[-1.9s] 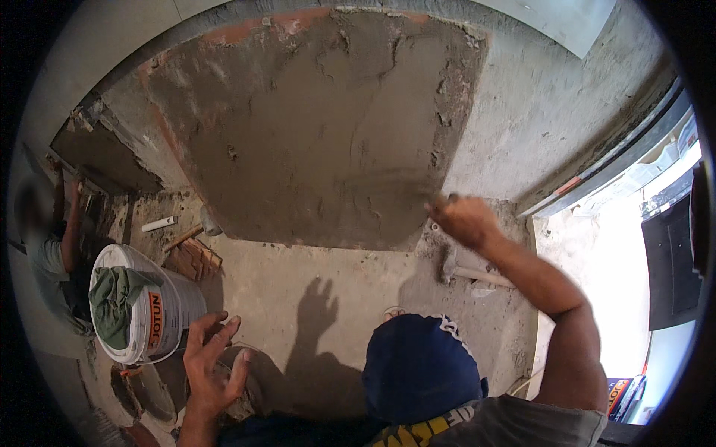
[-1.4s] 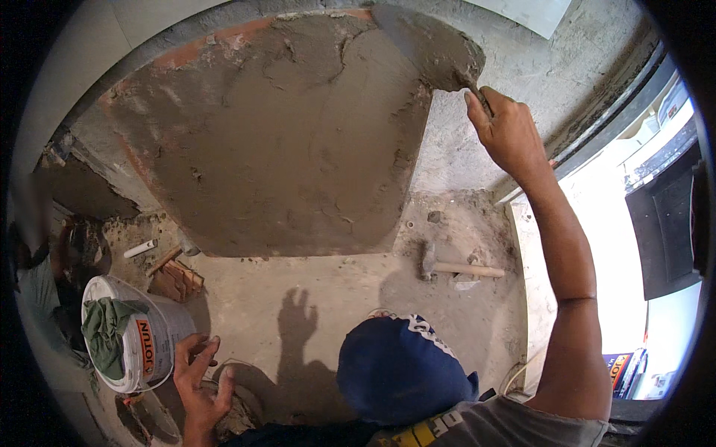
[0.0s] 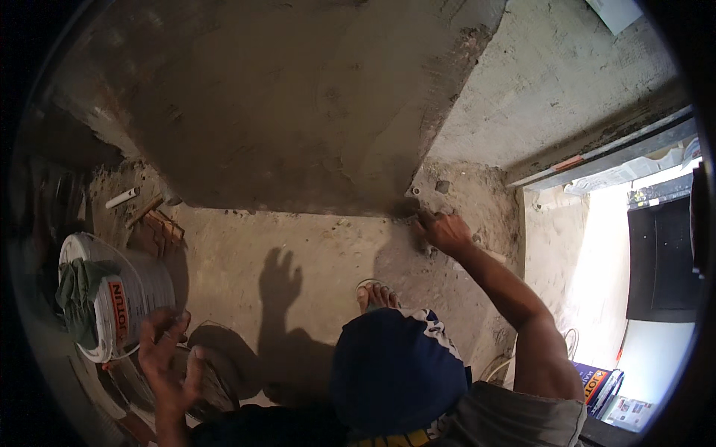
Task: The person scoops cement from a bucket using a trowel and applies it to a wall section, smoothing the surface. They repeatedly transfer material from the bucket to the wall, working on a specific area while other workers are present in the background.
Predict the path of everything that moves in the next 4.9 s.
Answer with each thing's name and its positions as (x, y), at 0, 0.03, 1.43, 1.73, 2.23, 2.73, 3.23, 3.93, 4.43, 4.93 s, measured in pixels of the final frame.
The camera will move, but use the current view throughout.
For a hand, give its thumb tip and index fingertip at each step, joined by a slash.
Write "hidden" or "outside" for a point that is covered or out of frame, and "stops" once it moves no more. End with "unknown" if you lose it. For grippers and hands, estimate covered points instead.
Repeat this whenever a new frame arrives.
pointed metal trowel with wooden handle: (403, 203) (406, 207) (184, 361) (180, 353) (197, 356) (228, 352) (228, 262) (172, 136) (144, 47) (240, 56)
small bucket of wet cement: (201, 386) (201, 386) (214, 369) (209, 371) (204, 370) (202, 366) (197, 385) stops
left hand: (196, 350)/(181, 320) (193, 351)/(178, 321) (191, 423)/(202, 405) (191, 419)/(210, 415) (187, 419)/(195, 395) (182, 420)/(190, 390) (194, 432)/(202, 408) outside outside/(98, 428) (155, 415)/(121, 382)
right hand: (422, 226)/(430, 218) (425, 227)/(432, 219) (186, 335)/(172, 328) (182, 326)/(174, 321) (210, 349)/(201, 337) (248, 351)/(238, 337) (253, 290)/(255, 276) (188, 158)/(205, 163) (166, 49)/(179, 68) (234, 133)/(251, 137)

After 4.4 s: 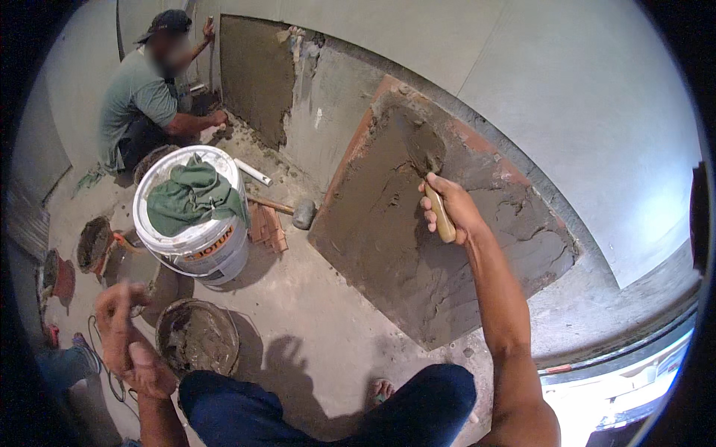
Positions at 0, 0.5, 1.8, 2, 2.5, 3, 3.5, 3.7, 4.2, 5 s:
pointed metal trowel with wooden handle: (420, 154) (450, 213) (394, 267) (362, 243) (395, 200) (469, 245) (428, 226) (482, 234) (516, 269) (266, 313)
left hand: (136, 349)/(126, 286) (251, 348)/(252, 306) (273, 335)/(271, 302) (284, 333)/(283, 302) (293, 332)/(294, 307) (278, 344)/(276, 314) (293, 334)/(291, 310) (294, 331)/(293, 310) (249, 320)/(243, 292) (133, 348)/(156, 346)
right hand: (431, 174)/(425, 189) (423, 249)/(421, 255) (388, 298)/(392, 294) (354, 272)/(362, 267) (390, 233)/(398, 233) (443, 282)/(443, 291) (418, 261)/(425, 260) (467, 270)/(473, 268) (498, 307)/(490, 309) (305, 324)/(303, 306)

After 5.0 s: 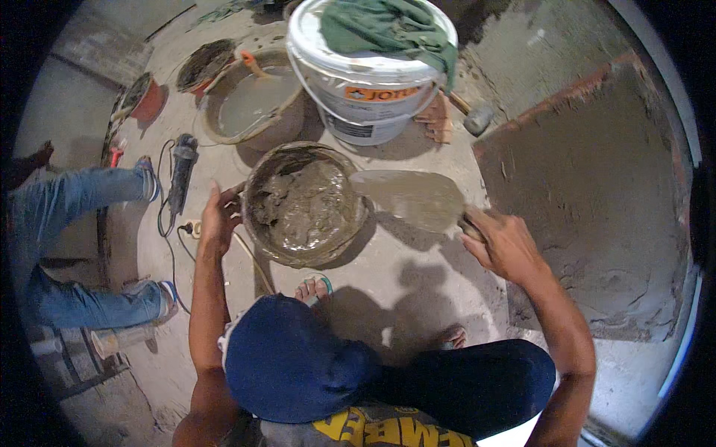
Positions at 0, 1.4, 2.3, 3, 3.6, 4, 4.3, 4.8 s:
pointed metal trowel with wooden handle: (423, 201) (358, 222) (527, 252) (503, 306) (525, 331) (519, 305) (554, 314) (504, 319)
small bucket of wet cement: (307, 205) (331, 205) (339, 198) stops
left hand: (213, 182)/(244, 187) (209, 192)/(259, 194) unknown
right hand: (465, 237)/(469, 216) (382, 252)/(385, 238) (517, 279)/(511, 288) (494, 329)/(494, 332) (512, 359)/(507, 365) (501, 319)/(506, 318) (553, 330)/(552, 335) (493, 349)/(499, 346)

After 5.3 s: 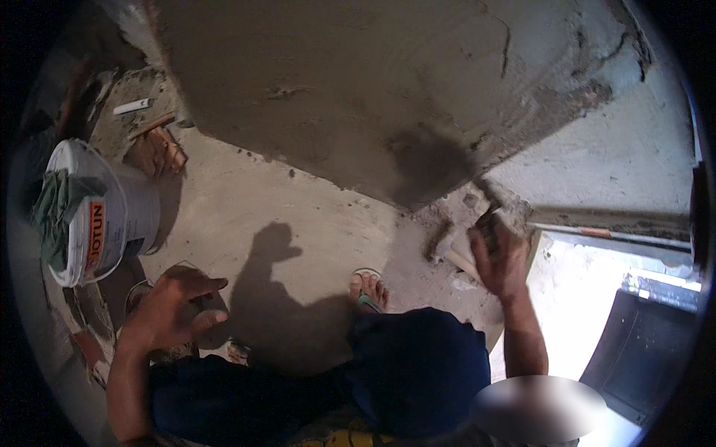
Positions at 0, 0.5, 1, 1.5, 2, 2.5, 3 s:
pointed metal trowel with wooden handle: (472, 179) (383, 182) (360, 179) (411, 201) (439, 211) (422, 203) (358, 201)
left hand: (223, 322)/(220, 285) (216, 341)/(207, 305) (206, 344)/(197, 306) (211, 341)/(206, 305) (205, 341)/(198, 305) (205, 335)/(199, 298) (209, 330)/(204, 291)
right hand: (468, 234)/(476, 224) (394, 224)/(403, 223) (360, 205)/(371, 198) (429, 246)/(435, 237) (459, 262)/(466, 258) (430, 228)/(438, 219) (359, 234)/(364, 211)

